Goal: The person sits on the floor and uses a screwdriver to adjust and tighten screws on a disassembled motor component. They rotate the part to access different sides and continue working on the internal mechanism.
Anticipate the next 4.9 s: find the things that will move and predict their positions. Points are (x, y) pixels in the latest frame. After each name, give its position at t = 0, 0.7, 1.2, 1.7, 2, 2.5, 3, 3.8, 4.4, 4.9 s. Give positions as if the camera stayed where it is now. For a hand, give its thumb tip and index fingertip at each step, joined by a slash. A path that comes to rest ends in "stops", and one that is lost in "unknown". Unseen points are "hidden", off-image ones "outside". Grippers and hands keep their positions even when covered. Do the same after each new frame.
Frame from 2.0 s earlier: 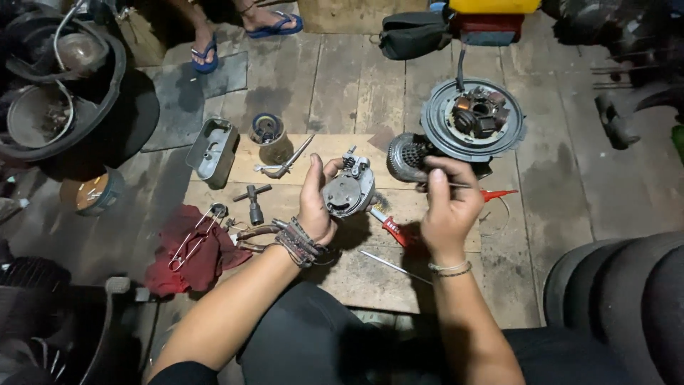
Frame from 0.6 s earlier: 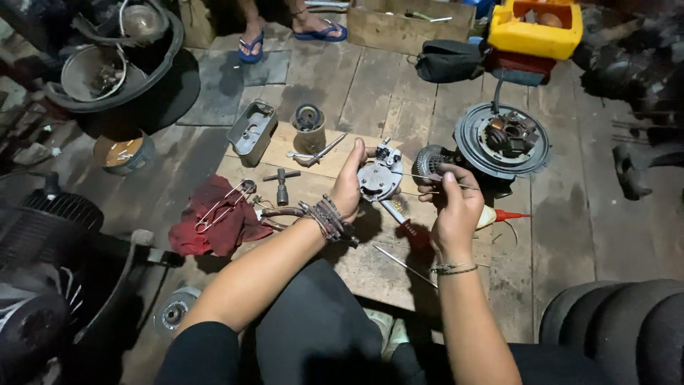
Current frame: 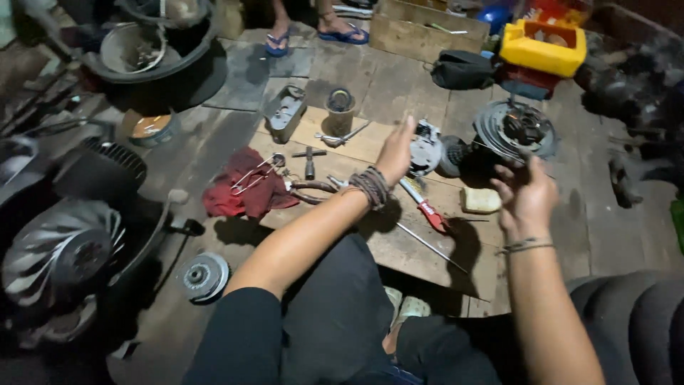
round silver metal motor component: (423, 150) (459, 194) (440, 189) (459, 185) (489, 131) (437, 143) (436, 141) (437, 140) (433, 142) (433, 146)
thin metal screwdriver rod: hidden hidden hidden hidden (586, 162) (519, 154) (494, 139) (490, 138) (489, 135) (495, 145)
left hand: (411, 112)/(418, 117) (469, 176)/(459, 174) (447, 169)/(440, 169) (462, 165)/(458, 173) (475, 93)/(498, 116) (413, 108)/(447, 122) (412, 111)/(435, 119) (419, 110)/(439, 116) (406, 108)/(437, 122) (402, 105)/(433, 124)
right hand: (534, 159)/(519, 154) (506, 202)/(508, 202) (489, 197)/(487, 198) (510, 188)/(491, 186) (618, 157)/(569, 147) (510, 142)/(505, 134) (486, 135)/(481, 128) (488, 135)/(482, 128) (491, 135)/(484, 129) (502, 141)/(491, 136)

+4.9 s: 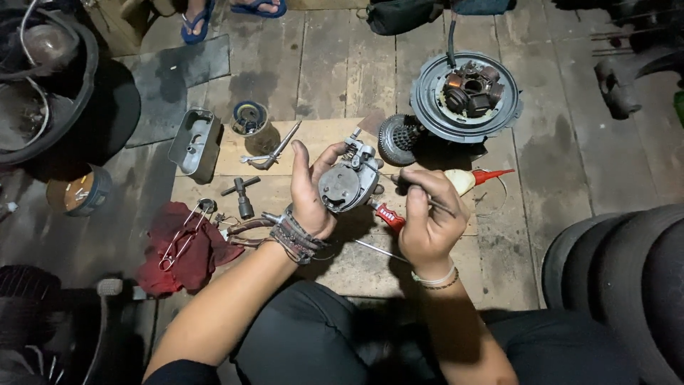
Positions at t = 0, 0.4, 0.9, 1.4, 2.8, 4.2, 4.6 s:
round silver metal motor component: (348, 181) (349, 182) (350, 182) (350, 184) (372, 197) (358, 185) (356, 183)
thin metal screwdriver rod: (411, 188) (398, 197) (404, 192) (421, 185) hidden (411, 181) (405, 184)
left hand: (288, 145)/(342, 148) (292, 142)/(358, 147) (289, 150)/(345, 149) (290, 165)/(342, 145) (406, 245)/(373, 174) (332, 151)/(353, 150) (322, 145)/(352, 150)
right hand: (419, 182)/(405, 175) (397, 188)/(385, 181) (410, 184)/(396, 176) (420, 175)/(410, 164) (391, 167)/(364, 166) (399, 175)/(410, 165) (397, 177)/(405, 166)

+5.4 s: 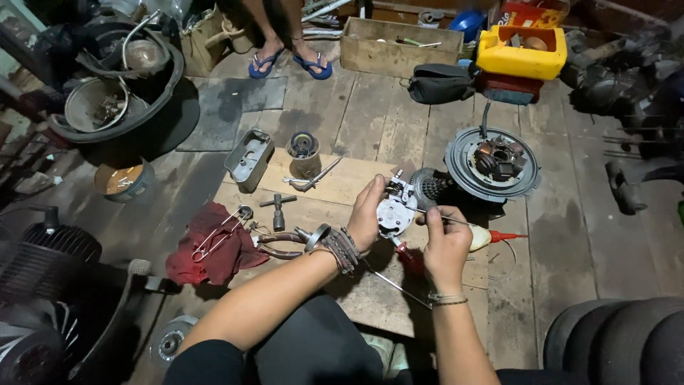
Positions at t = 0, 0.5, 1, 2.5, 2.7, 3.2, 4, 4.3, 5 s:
round silver metal motor component: (395, 210) (395, 208) (377, 192) (388, 202) (387, 202) (386, 200) (387, 198) (391, 206) (395, 207)
thin metal screwdriver rod: (440, 216) (445, 218) (491, 207) (472, 216) (472, 218) (461, 217) (461, 217) (450, 222) (442, 219)
left hand: (378, 177)/(397, 182) (372, 167)/(401, 183) (347, 158)/(379, 168) (349, 165)/(395, 175) (344, 168)/(393, 173) (344, 165)/(388, 171) (345, 165)/(396, 172) (350, 169)/(392, 176) (360, 170)/(399, 181)
right hand: (435, 209)/(430, 213) (435, 209)/(434, 212) (493, 205)/(488, 208) (460, 208)/(459, 204) (460, 209)/(459, 206) (453, 210)/(453, 207) (456, 210)/(454, 207) (433, 213)/(432, 209) (431, 214)/(429, 210)

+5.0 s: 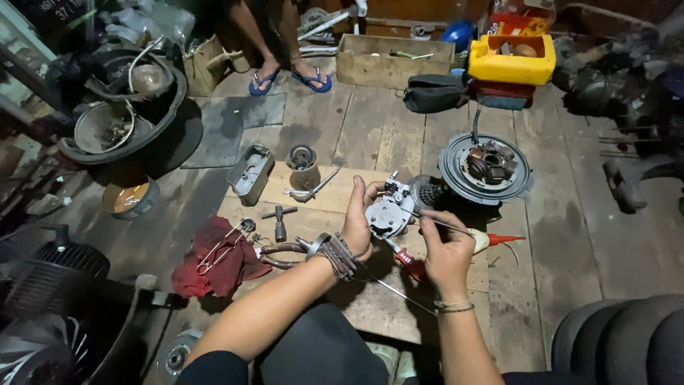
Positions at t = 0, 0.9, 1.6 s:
thin metal screwdriver rod: (434, 220) (446, 221) (463, 220)
right hand: (423, 216)/(421, 213) (436, 216)/(432, 214) (451, 215)/(448, 212)

